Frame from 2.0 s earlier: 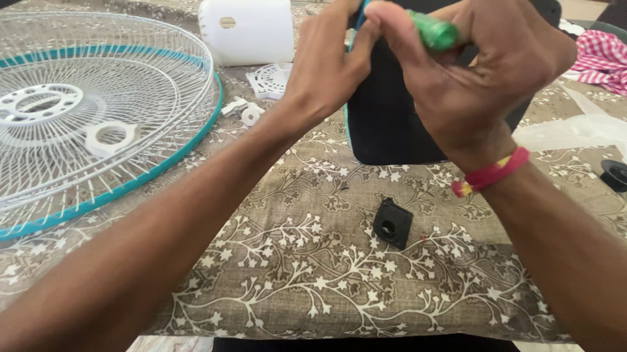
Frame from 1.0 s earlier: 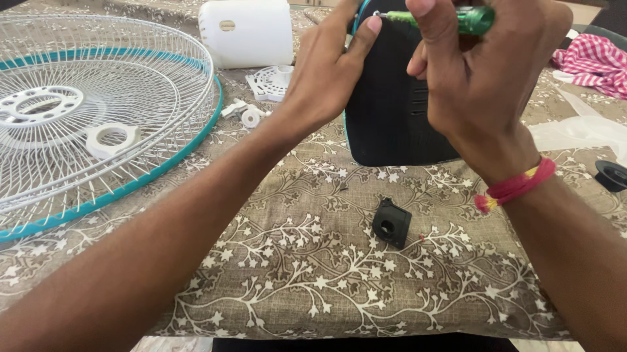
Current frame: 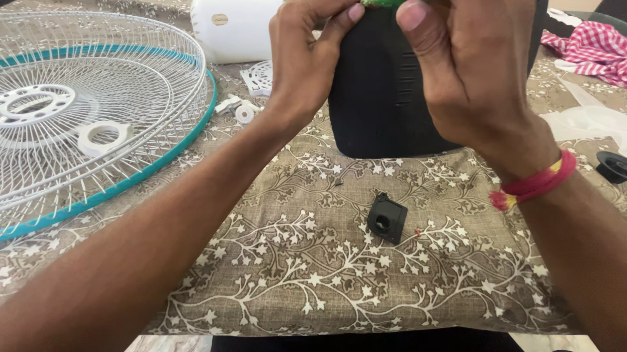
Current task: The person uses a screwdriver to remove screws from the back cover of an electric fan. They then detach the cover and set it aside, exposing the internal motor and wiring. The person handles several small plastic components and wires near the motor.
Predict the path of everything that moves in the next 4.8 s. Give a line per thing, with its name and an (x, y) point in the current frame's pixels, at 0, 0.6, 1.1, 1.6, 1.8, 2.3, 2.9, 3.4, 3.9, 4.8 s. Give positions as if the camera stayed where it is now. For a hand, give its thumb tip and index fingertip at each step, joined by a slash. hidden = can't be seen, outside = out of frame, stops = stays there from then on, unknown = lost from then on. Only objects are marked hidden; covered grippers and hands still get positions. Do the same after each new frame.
green screwdriver: (384, 3) (420, 9) (420, 16) (442, 42) (439, 32) (391, 120) (389, 120) (396, 111) (392, 98) (388, 110)
black fan base with teal rim: (411, 73) (403, 73) (393, 79) (421, 77) (421, 77) (444, 59) (412, 57) (413, 60) (419, 55) (418, 59)
small silver screw: hidden hidden (359, 4) (377, 3) (377, 3) (377, 3) hidden hidden hidden hidden
left hand: (356, 7)/(361, 0) (365, 14)/(357, 10) (364, 17)/(354, 15) outside/(336, 7) (271, 74)/(274, 82) (266, 139)/(260, 131) (263, 125)/(262, 122) (265, 111)/(273, 113) (288, 107)/(295, 106) (268, 92)/(278, 90)
right hand: (408, 10)/(427, 28) (418, 8)/(396, 10) (399, 12)/(393, 7) outside (407, 19)/(408, 34) (371, 153)/(381, 146) (365, 146)/(355, 121) (371, 130)/(366, 116) (362, 115)/(355, 97) (360, 127)/(355, 110)

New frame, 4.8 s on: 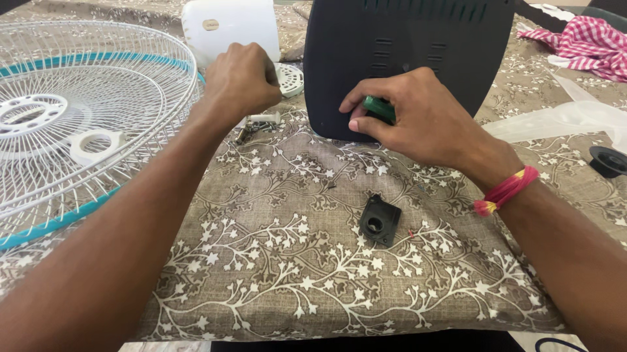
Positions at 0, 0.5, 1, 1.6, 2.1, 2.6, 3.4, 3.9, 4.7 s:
green screwdriver: (379, 109) (380, 108) (379, 111) (379, 108) (387, 103) (374, 111) (372, 108) (374, 113) (393, 120)
black fan base with teal rim: (407, 57) (406, 57) (407, 58) (408, 59) (408, 55) (403, 57) (417, 57) (431, 59) (445, 60)
small silver screw: hidden hidden hidden (336, 121) (341, 119) (338, 124) (339, 122) (352, 126) (370, 137)
left hand: (261, 93)/(271, 90) (250, 95)/(252, 93) (258, 130)/(255, 119) (316, 129)/(323, 127) (327, 123)/(331, 127) (289, 116)/(280, 120) (333, 100)/(321, 104) (349, 101)/(343, 111) (368, 116)/(353, 122)
right hand: (351, 125)/(346, 109) (353, 125)/(348, 110) (353, 128)/(349, 115) (346, 130)/(340, 108) (347, 126)/(345, 111) (345, 131)/(348, 125) (348, 126)/(347, 122) (362, 124)/(371, 131) (382, 135)/(389, 139)

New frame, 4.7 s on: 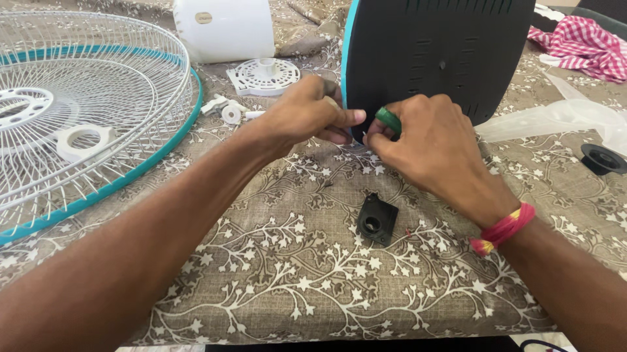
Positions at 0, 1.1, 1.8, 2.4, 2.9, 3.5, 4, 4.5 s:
green screwdriver: (388, 119) (401, 128) (401, 130) (392, 137) (393, 140) (397, 135) (392, 137) (470, 124)
small silver screw: (364, 136) hidden (373, 141) hidden hidden hidden hidden (376, 141)
left hand: (362, 115)/(348, 121) (361, 138)/(354, 120) (361, 138)/(353, 124) (362, 139)/(359, 123) (362, 135)/(357, 124) (359, 134)/(355, 123) (361, 136)/(355, 124) (364, 145)/(355, 118)
right hand: (377, 134)/(384, 138) (378, 136)/(386, 134) (378, 150)/(384, 143) (377, 145)/(387, 142) (376, 142)/(386, 151) (377, 137)/(387, 141) (380, 141)/(387, 147) (460, 103)/(455, 137)

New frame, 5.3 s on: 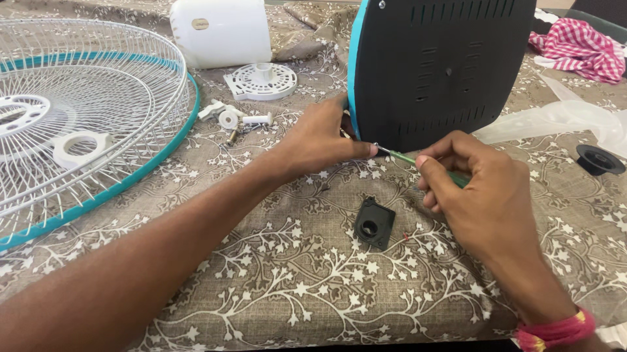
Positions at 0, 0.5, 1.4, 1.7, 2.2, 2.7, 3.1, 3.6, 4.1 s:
green screwdriver: (427, 166) (407, 162) (398, 159) (428, 170) (428, 169) (398, 158) (423, 166) (406, 170) (417, 170)
right hand: (423, 159)/(420, 164) (412, 159)/(414, 157) (410, 155)/(414, 167) (417, 165)/(421, 161) (414, 168)/(417, 158) (409, 156)/(413, 171) (418, 165)/(419, 161) (404, 159)/(385, 182) (417, 172)/(419, 163)

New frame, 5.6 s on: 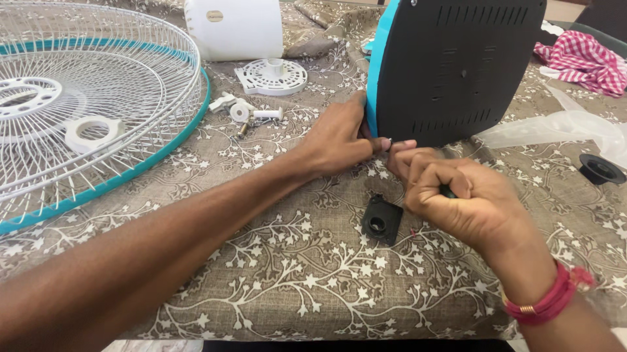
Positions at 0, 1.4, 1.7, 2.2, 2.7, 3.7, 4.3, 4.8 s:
green screwdriver: (446, 190) (377, 142) (375, 145) (374, 148) (406, 123) (459, 128) (577, 18) (552, 39)
black fan base with teal rim: (458, 66) (414, 59) (414, 59) (414, 59) (414, 59) (414, 59) (408, 60) (401, 61)
small silver screw: (389, 140) (332, 117) (332, 117) (332, 117) (332, 117) hidden hidden hidden
left hand: (384, 144)/(369, 114) (222, 126)/(222, 129) (231, 137)/(224, 132) (218, 127)/(217, 128) (307, 98)/(307, 75) (403, 119)/(396, 110) (341, 81)/(287, 44) (345, 97)/(325, 77)
right hand: (433, 148)/(432, 148) (381, 150)/(376, 160) (377, 155)/(375, 164) (372, 155)/(377, 168) (389, 135)/(391, 132) (407, 126)/(399, 126) (513, 21)/(523, 14) (511, 18)/(514, 13)

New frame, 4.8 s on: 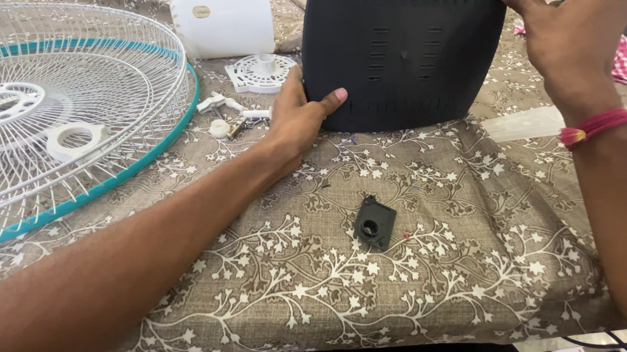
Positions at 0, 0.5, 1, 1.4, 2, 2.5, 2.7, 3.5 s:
green screwdriver: (564, 27) (542, 45) (524, 59) (531, 40) (542, 10) (525, 12) (514, 11) (525, 8)
left hand: (344, 93)/(323, 72) (345, 91)/(326, 66) (339, 89)/(323, 72) (325, 75)/(312, 72) (326, 77)/(312, 72) (327, 77)/(314, 74) (328, 78)/(315, 75) (332, 78)/(315, 77)
right hand: (519, 5)/outside (515, 7)/(518, 17) (508, 0)/(530, 18) (502, 1)/(516, 21) (512, 16)/(525, 25) (506, 13)/(519, 17) (505, 12)/(512, 24) (509, 12)/(518, 26)

